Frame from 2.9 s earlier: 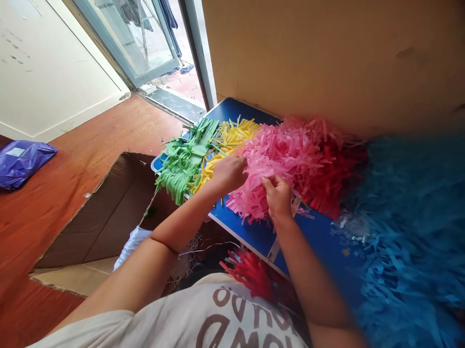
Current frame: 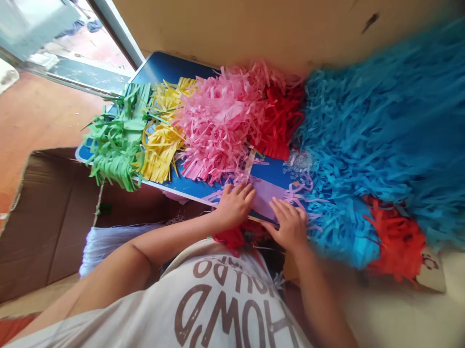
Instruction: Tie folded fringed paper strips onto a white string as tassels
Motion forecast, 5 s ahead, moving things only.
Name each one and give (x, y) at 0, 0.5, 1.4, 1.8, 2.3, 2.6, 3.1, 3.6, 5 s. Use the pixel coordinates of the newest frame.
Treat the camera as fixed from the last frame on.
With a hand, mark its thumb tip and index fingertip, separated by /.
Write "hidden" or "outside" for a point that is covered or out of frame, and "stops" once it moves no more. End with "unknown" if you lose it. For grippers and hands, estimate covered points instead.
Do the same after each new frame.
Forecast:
pink fringed paper strip: (264, 198) (263, 199) (269, 196) (269, 195) (272, 194) (268, 193) (268, 191) (269, 188) (268, 192)
left hand: (251, 204)/(257, 194) (242, 200)/(246, 196) (256, 187)/(249, 192) (257, 184)/(253, 183) (262, 200)/(260, 196) (255, 190)/(256, 194) (255, 184)/(248, 189) (260, 187)/(261, 190) (258, 186)/(259, 185)
right hand: (263, 221)/(268, 202) (268, 218)/(264, 210) (283, 195)/(283, 199) (285, 195)/(288, 196) (277, 199)/(276, 203) (276, 201)/(276, 198) (280, 188)/(284, 200) (278, 192)/(277, 194) (283, 195)/(279, 196)

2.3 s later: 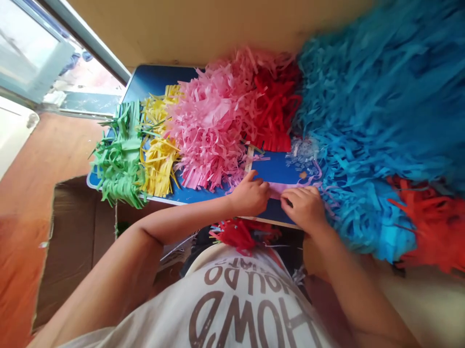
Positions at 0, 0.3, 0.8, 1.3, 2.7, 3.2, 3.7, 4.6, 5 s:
left hand: (268, 198)/(265, 194) (259, 189)/(261, 192) (258, 183)/(252, 188) (263, 185)/(265, 188) (262, 184)/(262, 183) (271, 187)/(269, 188) (256, 190)/(253, 191) (262, 192)/(269, 192) (265, 193)/(264, 193)
right hand: (284, 196)/(283, 200) (284, 197)/(283, 195) (286, 183)/(293, 194) (283, 188)/(283, 190) (290, 190)/(286, 192) (279, 186)/(280, 188) (289, 193)/(289, 196) (288, 190)/(286, 188) (273, 190)/(273, 195)

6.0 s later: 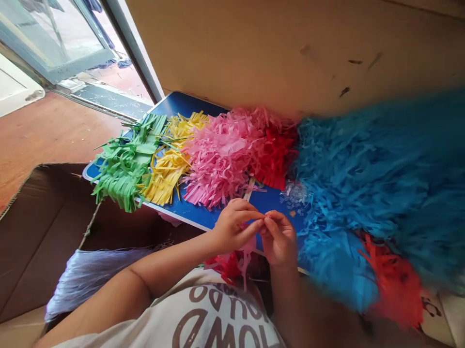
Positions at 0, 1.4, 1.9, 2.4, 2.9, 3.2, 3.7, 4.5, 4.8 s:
pink fringed paper strip: (254, 232) (245, 239) (242, 249) (254, 253) (254, 255) (253, 253) (254, 252) (270, 255) (264, 271)
left hand: (264, 221)/(266, 220) (263, 228)/(262, 229) (265, 236)/(265, 237) (272, 236)/(270, 238) (272, 240)/(274, 241) (272, 242)/(270, 241) (276, 251)/(276, 248) (286, 262)/(280, 261) (291, 271)/(284, 269)
right hand: (268, 218)/(268, 216) (268, 229)/(267, 226) (271, 237)/(268, 235) (278, 240)/(277, 234) (278, 240)/(278, 238) (275, 241)/(276, 240) (283, 248)/(281, 252) (302, 278)/(297, 273) (296, 286)/(289, 294)

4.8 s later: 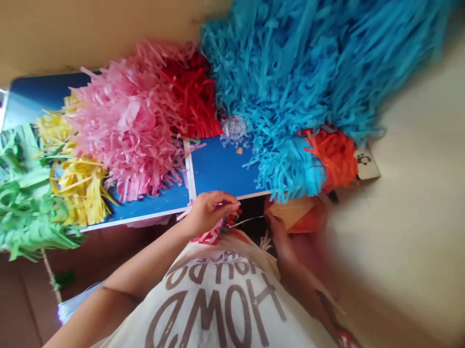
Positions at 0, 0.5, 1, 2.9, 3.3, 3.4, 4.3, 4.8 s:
pink fringed paper strip: (214, 220) (230, 249) (196, 232) (207, 226) (162, 229) (190, 242) (185, 238) (192, 236)
white string: (252, 219) (270, 215) (273, 226) (212, 222) (285, 225) (248, 229) (246, 224) (244, 225)
left hand: (238, 205)/(235, 207) (265, 233)/(259, 233) (214, 210)/(211, 214) (219, 223)/(220, 219) (200, 220)/(203, 216) (218, 222)/(218, 217) (199, 211)/(200, 214) (204, 210)/(210, 208)
right hand: (268, 209)/(267, 217) (269, 221)/(269, 221) (336, 229)/(346, 238) (228, 212)/(229, 212) (271, 192)/(267, 196) (270, 193)/(268, 200) (256, 221)/(252, 222) (255, 222)/(252, 224)

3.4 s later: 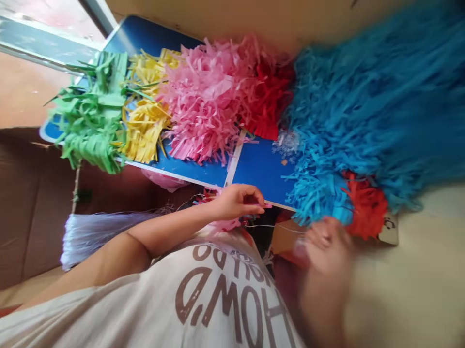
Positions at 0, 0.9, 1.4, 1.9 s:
white string: (287, 229) (259, 226) (257, 226) (272, 215)
left hand: (263, 210)/(261, 206) (248, 193)/(240, 196) (253, 194)/(251, 196) (257, 196)/(251, 197)
right hand: (314, 209)/(305, 214) (268, 228)/(262, 227) (265, 229)/(261, 229) (272, 217)/(270, 220)

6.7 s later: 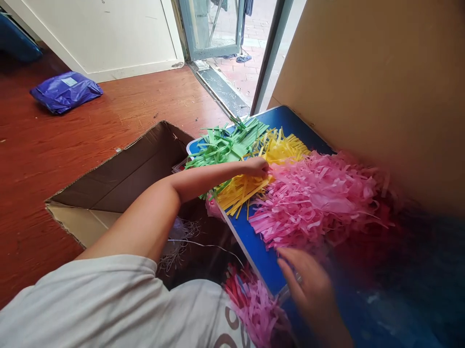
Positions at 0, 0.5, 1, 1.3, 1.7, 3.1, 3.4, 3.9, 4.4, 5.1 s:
yellow fringed paper strip: (260, 176) (261, 170) (263, 171) (269, 155) (283, 87) outside outside (331, 326) (326, 324) (321, 320)
left hand: (263, 176)/(263, 177) (262, 170)/(259, 170) (266, 168)/(267, 160) (265, 137)/(268, 139) (291, 37)/(293, 33) (320, 330)/(328, 325) outside (293, 249)/(314, 241) (303, 312)/(304, 312) (312, 295)/(302, 287)
right hand: (281, 260)/(274, 248) (275, 177)/(272, 174) (269, 178)/(270, 169) (263, 177)/(266, 177) (266, 180)/(267, 179) outside outside outside/(338, 341) outside (341, 336)/(336, 342)

